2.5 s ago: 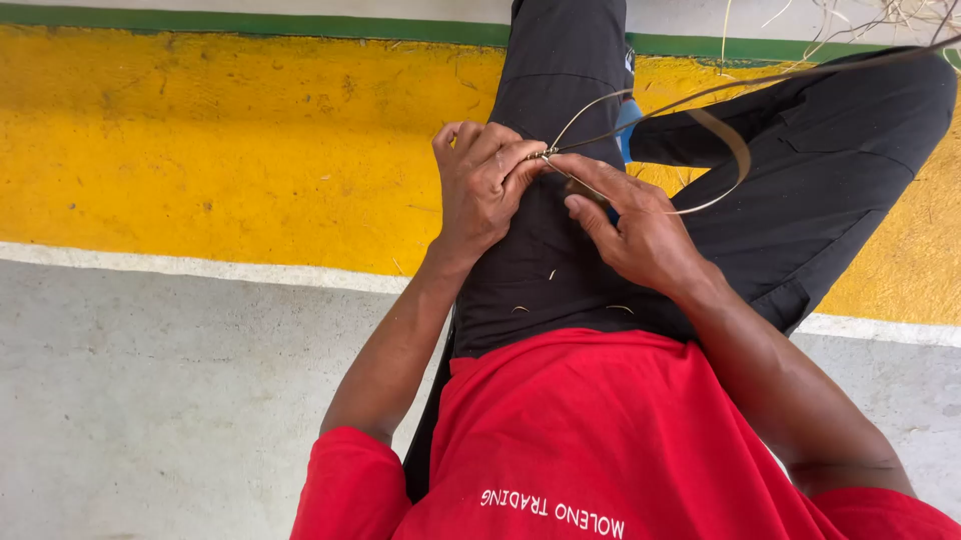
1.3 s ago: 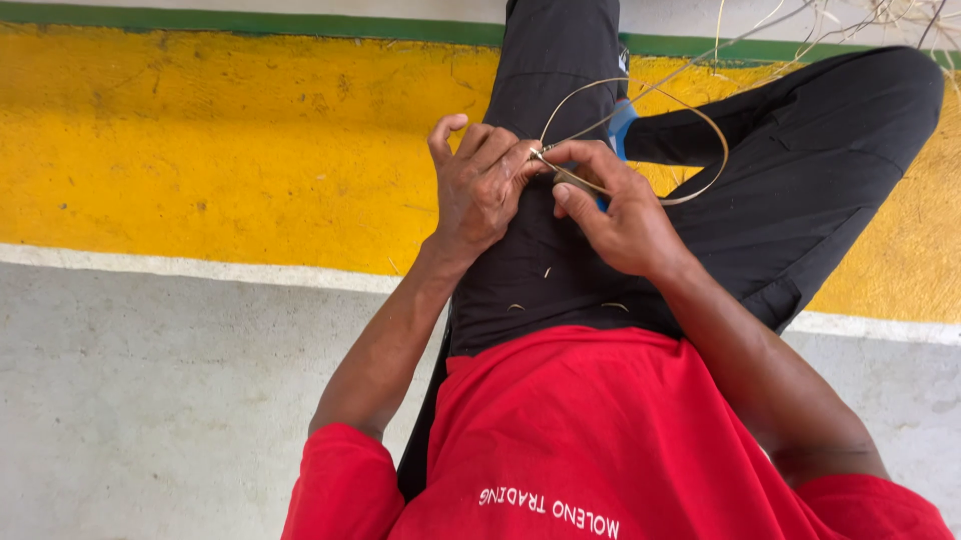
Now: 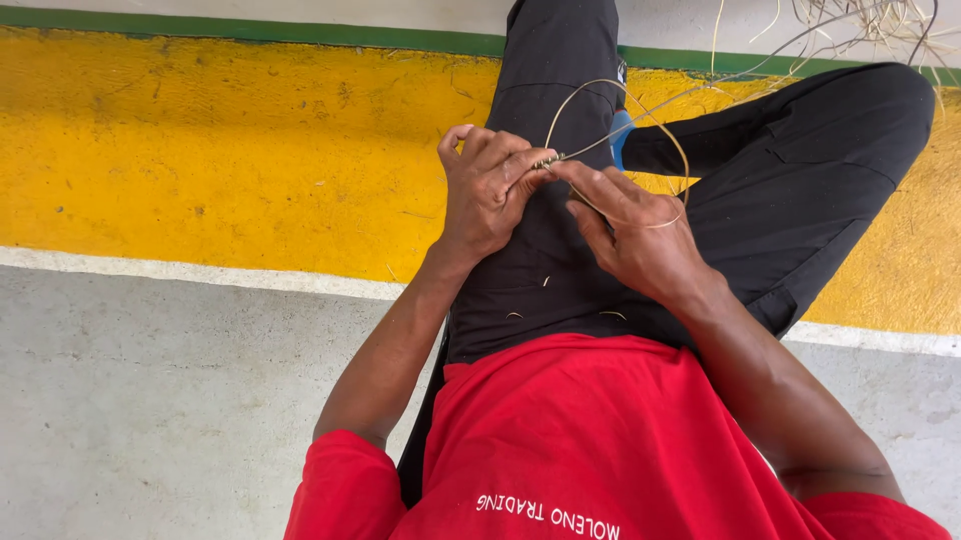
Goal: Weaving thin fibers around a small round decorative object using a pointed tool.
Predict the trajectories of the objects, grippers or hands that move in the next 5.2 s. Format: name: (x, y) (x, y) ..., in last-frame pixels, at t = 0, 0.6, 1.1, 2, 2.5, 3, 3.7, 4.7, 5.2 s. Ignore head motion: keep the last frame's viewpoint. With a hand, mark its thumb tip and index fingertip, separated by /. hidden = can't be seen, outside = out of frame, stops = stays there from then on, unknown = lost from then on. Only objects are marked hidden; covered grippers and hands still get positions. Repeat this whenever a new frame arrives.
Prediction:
small round woven ornament: (547, 160) (510, 134) (492, 147) (517, 175) (399, 115) (366, 102) (505, 120) (510, 145) (524, 169)
awl with blue and brown handle: (586, 195) (575, 229) (563, 242) (582, 183) (526, 275) (529, 297) (529, 286) (550, 188) (578, 155)
long thin tan fiber strand: (646, 114) (633, 122) (656, 89) (710, 212) (591, 161) (544, 147) (572, 191) outside (561, 4)
long thin dark fiber strand: (713, 83) (703, 110) (686, 121) (640, 81) (401, 15) (430, 8) outside (418, 34) (403, 53)
left hand: (555, 178)/(554, 155) (520, 141)/(509, 123) (492, 152)/(493, 133) (521, 176)/(518, 149) (388, 116)/(374, 101) (353, 113)/(333, 81) (504, 125)/(496, 103) (517, 151)/(507, 141) (533, 184)/(511, 146)
right hand: (576, 209)/(562, 166) (558, 243)/(544, 200) (554, 254)/(549, 223) (547, 194)/(559, 159) (531, 295)/(514, 260) (534, 309)/(530, 285) (541, 301)/(538, 272) (554, 192)/(550, 162) (544, 165)/(542, 162)

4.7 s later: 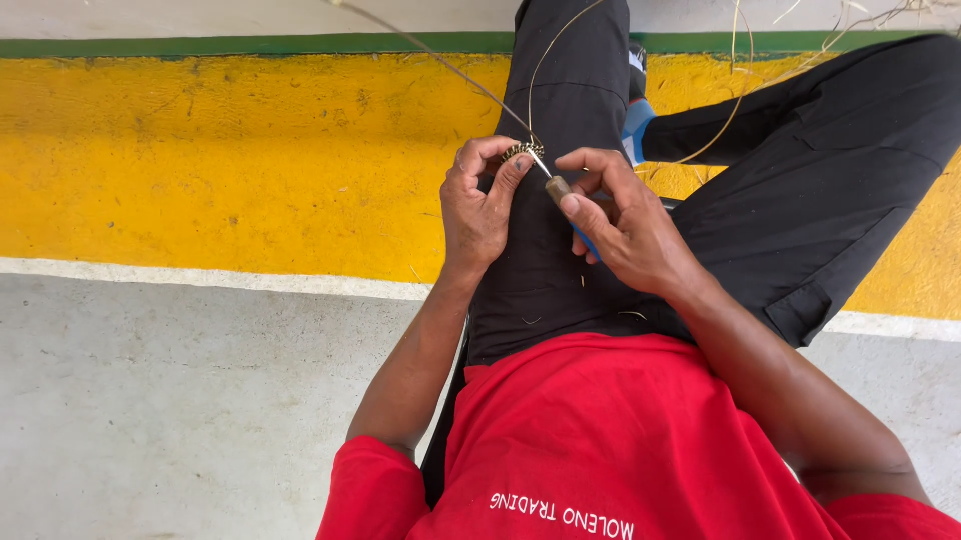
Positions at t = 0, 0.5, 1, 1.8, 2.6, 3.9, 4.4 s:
small round woven ornament: (522, 153) (537, 176) (544, 204) (533, 167) (533, 166) (509, 165) (508, 167)
awl with blue and brown handle: (563, 195) (592, 159) (594, 184) (580, 201) (569, 203) (579, 303) (579, 303)
long thin tan fiber strand: (595, 4) (567, 11) (547, 18) (683, 32) (569, 26) (600, 54) (602, 70)
long thin dark fiber strand: (428, 51) (413, 71) (463, 104) (277, 105) (298, 320) (348, 105) (291, 229)
left hand: (530, 159)/(519, 149) (547, 192)/(523, 155) (543, 218)/(527, 191) (530, 175)/(534, 169) (531, 180)/(531, 161) (493, 174)/(481, 164) (492, 160)/(482, 140)
right hand: (567, 199)/(563, 168) (557, 171)/(556, 168) (562, 197)/(558, 193) (573, 214)/(565, 173) (564, 222)/(558, 182) (529, 174)/(530, 158) (526, 178)/(529, 160)

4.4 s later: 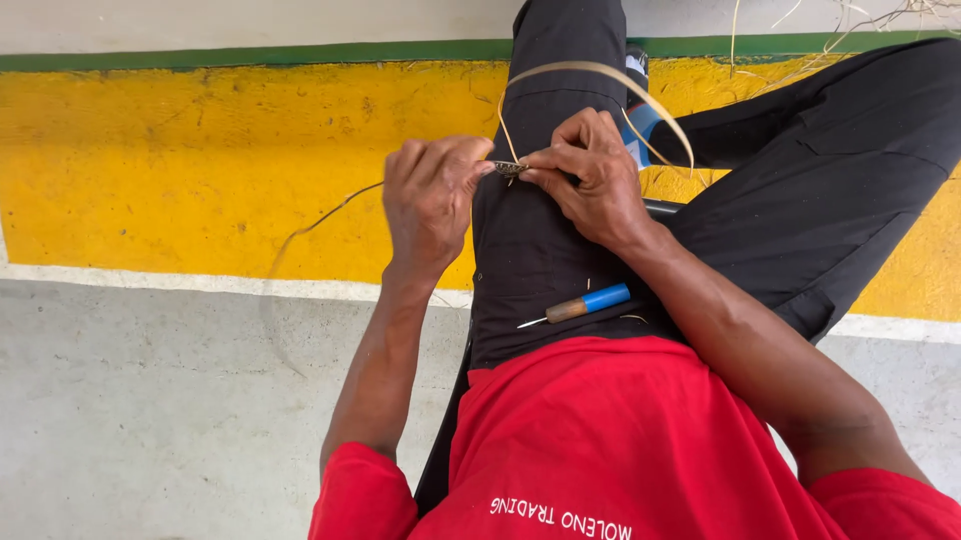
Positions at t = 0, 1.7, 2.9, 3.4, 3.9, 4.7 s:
small round woven ornament: (508, 168) (513, 158) (532, 185) (558, 191) (496, 159) (510, 169)
long thin tan fiber strand: (601, 69) (595, 91) outside (411, 56) (576, 204) (571, 226)
long thin dark fiber strand: (293, 235) (356, 275) (332, 248) (297, 220) (257, 187) (335, 236)
left hand: (491, 162)/(480, 142) (502, 152)/(508, 139) (522, 171)/(537, 153) (534, 175)/(548, 161) (496, 152)/(509, 135) (506, 165)/(512, 150)

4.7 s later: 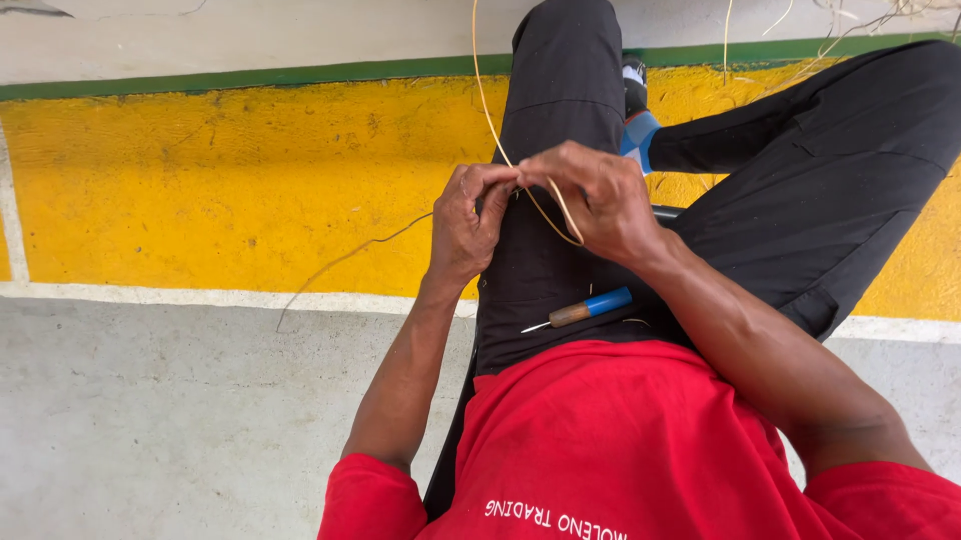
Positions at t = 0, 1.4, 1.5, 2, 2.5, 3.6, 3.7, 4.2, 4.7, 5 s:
small round woven ornament: (515, 186) (523, 185) (523, 187) (521, 187) (518, 190) hidden hidden hidden hidden (537, 186)
long thin tan fiber strand: (575, 240) (554, 28) (492, 25) (633, 32) (635, 43) (596, 303) (588, 344) (578, 253) (526, 55) (593, 64)
long thin dark fiber strand: (348, 253) (333, 235) (330, 242) (337, 257) (337, 262) (365, 252) (369, 252) (353, 227) (345, 210) (349, 221)
left hand: (511, 182)/(517, 169) (507, 184)/(520, 173) (507, 185)/(520, 172) (509, 182)/(519, 164) (508, 182)/(518, 162) (527, 197)/(538, 184) (527, 196)/(537, 185) (528, 190)/(540, 180) (524, 184)/(540, 171) (525, 180)/(531, 169)
right hand: (540, 171)/(530, 162) (643, 47)/outside (617, 102)/(645, 42) (542, 199)/(545, 189) (544, 195)/(546, 184) (522, 179)/(515, 176) (522, 170)/(517, 168) (514, 136)/(513, 139) outside (692, 8)/outside

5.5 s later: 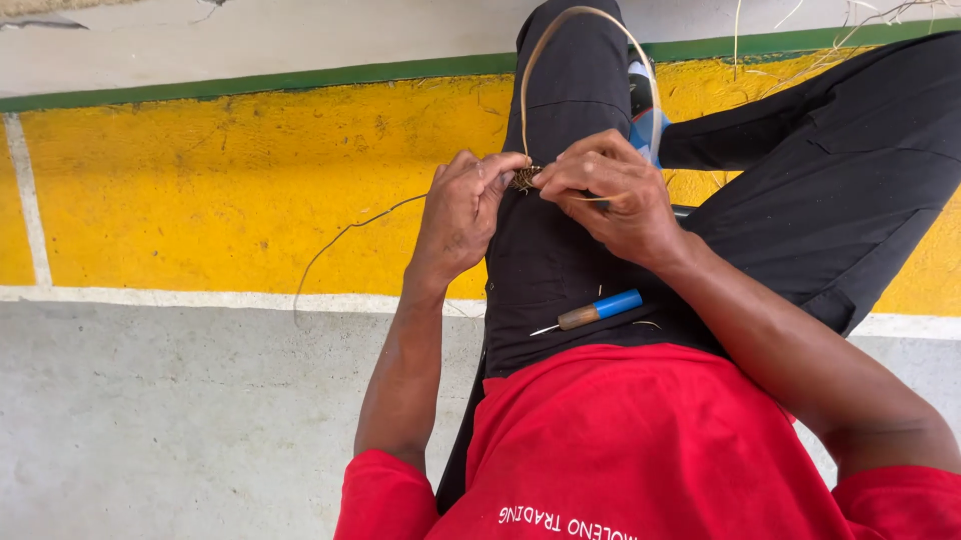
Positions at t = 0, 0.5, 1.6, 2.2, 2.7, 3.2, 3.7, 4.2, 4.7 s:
long thin tan fiber strand: (608, 18) (630, 26) (642, 91) (647, 286) (566, 228) (531, 58) (585, 50) (629, 44) (669, 61)
long thin dark fiber strand: (339, 234) (345, 245) (361, 267) (376, 253) (356, 239) (365, 231) (360, 240) (356, 249) (359, 254)
right hand: (549, 197)/(550, 189) (548, 185)/(549, 177) (539, 151)/(532, 120) (528, 138)/(507, 127) (540, 60)/(526, 43) outside/(534, 2) outside (549, 192)/(550, 179) (545, 185)/(550, 174)

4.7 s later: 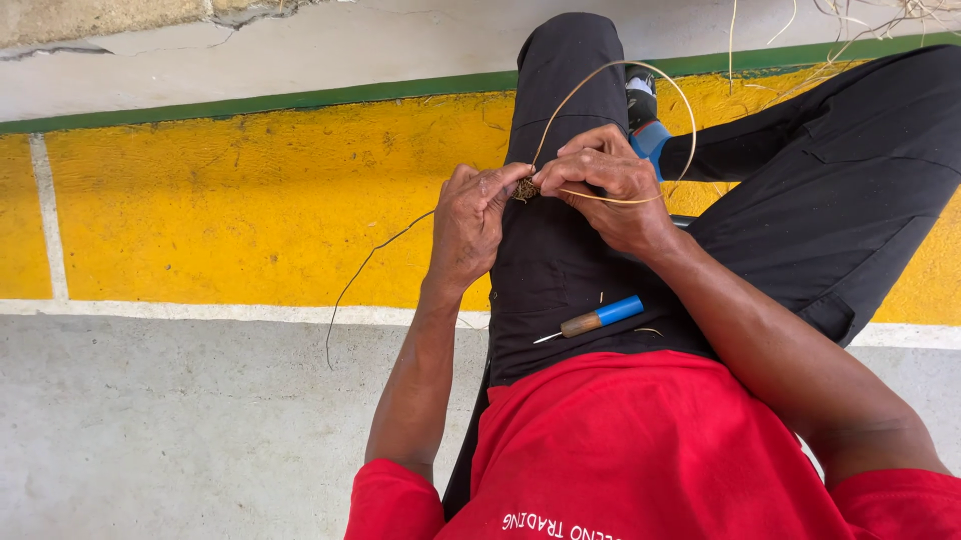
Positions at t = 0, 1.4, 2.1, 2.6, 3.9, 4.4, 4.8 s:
long thin tan fiber strand: (661, 72) (616, 274) (602, 248) (631, 255) (515, 105) (483, 65) (639, 71)
long thin dark fiber strand: (363, 264) (361, 237) (355, 251) (361, 244) (355, 225) (356, 248) (356, 259)
left hand: (513, 187)/(527, 166) (528, 199)/(522, 194) (513, 192)/(519, 181) (529, 201)/(536, 185) (524, 196)/(523, 175) (520, 191)/(531, 180) (517, 188)/(528, 173)
right hand: (544, 194)/(548, 184) (525, 158)/(525, 156) (537, 176)/(539, 168) (519, 155)/(512, 142) (651, 67)/outside (583, 133)/(597, 83) (547, 203)/(548, 191)

